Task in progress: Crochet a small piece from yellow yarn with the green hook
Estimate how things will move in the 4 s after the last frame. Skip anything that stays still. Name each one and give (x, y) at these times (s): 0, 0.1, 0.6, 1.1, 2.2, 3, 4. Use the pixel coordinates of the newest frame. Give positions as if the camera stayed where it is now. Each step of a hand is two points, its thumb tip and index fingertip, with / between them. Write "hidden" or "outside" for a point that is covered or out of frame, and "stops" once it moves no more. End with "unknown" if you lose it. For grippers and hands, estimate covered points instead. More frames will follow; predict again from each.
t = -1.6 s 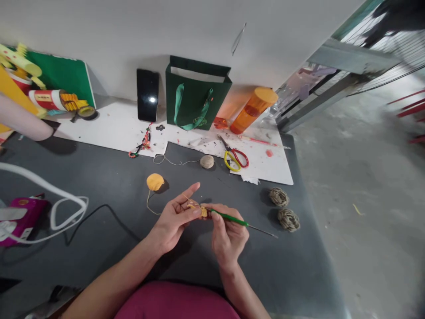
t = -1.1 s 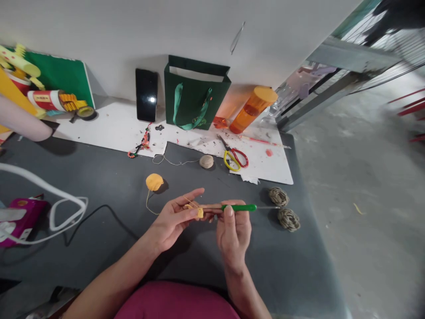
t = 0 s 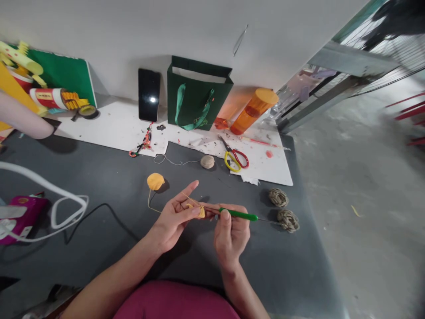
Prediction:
green crochet hook: (240, 214) (241, 213) (238, 207) (231, 215) (240, 215) (227, 207) (227, 215)
left hand: (202, 209)/(198, 183) (201, 209)/(199, 184) (202, 211)/(204, 189) (203, 212)/(201, 187) (201, 210)/(200, 184) (207, 217)/(198, 181) (205, 212)/(194, 179)
right hand: (221, 210)/(217, 209) (225, 211)/(220, 209) (227, 206)/(222, 206) (214, 211)/(208, 211) (223, 212)/(219, 210) (217, 206)/(213, 206) (210, 210)/(208, 210)

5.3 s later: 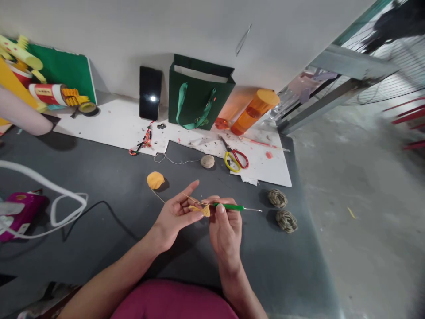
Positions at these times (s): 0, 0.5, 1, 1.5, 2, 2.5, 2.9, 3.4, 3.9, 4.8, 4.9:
green crochet hook: (229, 206) (240, 204) (243, 209) (241, 222) (230, 227) (234, 225) (237, 221) (229, 225) (240, 210) (220, 234) (228, 223)
small yellow crochet piece: (203, 209) (204, 213) (202, 213) (200, 208) (197, 207) (198, 207) (197, 207) (196, 206) (196, 208) (195, 205) (201, 209)
left hand: (205, 213)/(199, 182) (205, 213)/(201, 183) (204, 212)/(200, 183) (203, 206)/(195, 181) (197, 206)/(192, 181) (202, 207)/(195, 179) stops
right hand: (218, 203)/(214, 205) (228, 204)/(223, 205) (230, 209)/(221, 208) (219, 213)/(213, 211) (212, 212)/(203, 210) (212, 214)/(207, 210) (217, 213)/(210, 209) (211, 214)/(207, 211) (227, 208)/(220, 207) (205, 214)/(202, 212) (210, 213)/(207, 211)

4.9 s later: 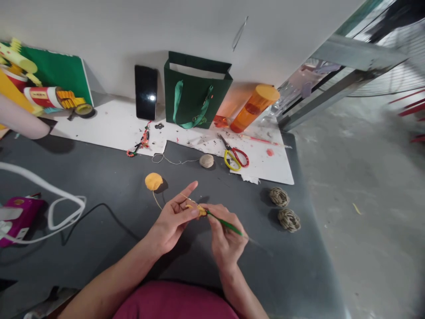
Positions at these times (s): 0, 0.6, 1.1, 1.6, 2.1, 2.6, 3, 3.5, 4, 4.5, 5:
green crochet hook: (227, 225) (238, 209) (230, 214) (220, 234) (232, 222) (230, 225) (226, 228) (229, 226) (240, 219) (240, 212) (227, 227)
small yellow crochet piece: (199, 211) (198, 216) (200, 214) (192, 206) (202, 216) (199, 216) (195, 218) (200, 218) (198, 220) (197, 223) (198, 215)
left hand: (201, 209)/(197, 184) (201, 216)/(204, 191) (202, 214)/(202, 189) (201, 210)/(190, 180) (201, 213)/(196, 184) (198, 208)/(196, 184) (196, 210)/(195, 180) (201, 216)/(199, 185) (200, 218)/(202, 186) (199, 219)/(207, 192) (202, 212)/(196, 184)
right hand: (209, 214)/(205, 212) (226, 207)/(219, 209) (215, 211)/(211, 211) (203, 216)/(200, 213) (216, 216)/(213, 216) (214, 218)/(210, 217) (208, 221)/(206, 218) (210, 219)/(207, 217) (224, 217)/(219, 215) (230, 212)/(222, 213) (208, 217)/(203, 214)

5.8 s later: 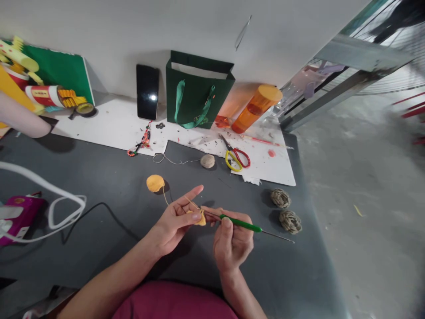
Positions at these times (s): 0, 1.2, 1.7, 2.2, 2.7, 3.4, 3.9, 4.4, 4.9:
green crochet hook: (242, 224) (238, 211) (230, 221) (226, 229) (242, 224) (230, 206) (228, 211) (228, 212) (223, 231)
left hand: (203, 214)/(202, 188) (201, 215)/(204, 193) (204, 217)/(204, 191) (204, 215)/(202, 189) (202, 216)/(203, 191) (203, 221)/(210, 200) (207, 217)/(205, 191) (206, 217)/(202, 188) (206, 216)/(198, 184)
right hand: (224, 217)/(217, 216) (228, 210)/(221, 210) (215, 216)/(210, 215) (207, 217)/(205, 215) (223, 219)/(220, 216) (223, 208)/(215, 209) (216, 209)/(212, 210) (211, 208)/(209, 207) (206, 213)/(203, 211)

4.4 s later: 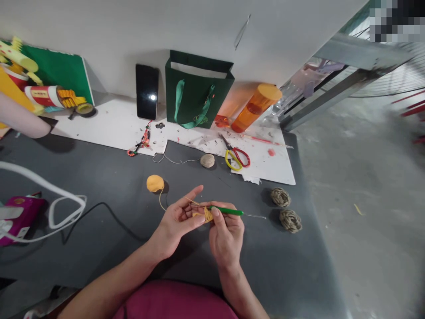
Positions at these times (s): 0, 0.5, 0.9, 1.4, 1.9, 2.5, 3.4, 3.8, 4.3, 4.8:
green crochet hook: (228, 211) (223, 230) (232, 215) (229, 210) (229, 219) (232, 206) (241, 206) (245, 210) stops
right hand: (211, 207)/(210, 206) (206, 212)/(203, 210) (214, 209)/(209, 209) (217, 207)/(212, 210) (213, 210)/(213, 209) (224, 204)/(218, 206) (231, 206)/(222, 207) (232, 209)/(223, 209) stops

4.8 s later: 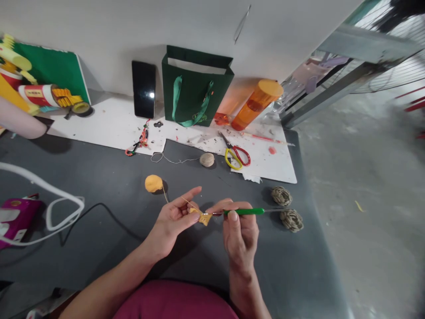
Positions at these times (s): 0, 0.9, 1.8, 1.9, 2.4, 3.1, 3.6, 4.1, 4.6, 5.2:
green crochet hook: (244, 212) (243, 212) (222, 212) (227, 210) (240, 213) (244, 210) (245, 217) (237, 227) (224, 236) (238, 229)
small yellow crochet piece: (203, 217) (202, 217) (192, 217) (195, 217) (203, 217) (204, 218) (203, 217) (200, 213) (193, 210) (198, 213)
left hand: (202, 213)/(201, 189) (202, 212)/(201, 190) (201, 207)/(203, 194) (200, 206)/(202, 192) (206, 217)/(203, 191) (205, 218)/(203, 191) (204, 215)/(202, 191) (199, 210)/(196, 185) (198, 210)/(186, 177) (201, 212)/(195, 183)
right hand: (232, 210)/(222, 212) (228, 209)/(218, 211) (210, 211)/(204, 214) (213, 210)/(207, 213) (224, 211)/(217, 211) (231, 210)/(225, 212) (229, 214)/(222, 216) (216, 217)/(208, 216) (205, 218)/(199, 214) (219, 220)/(212, 214)

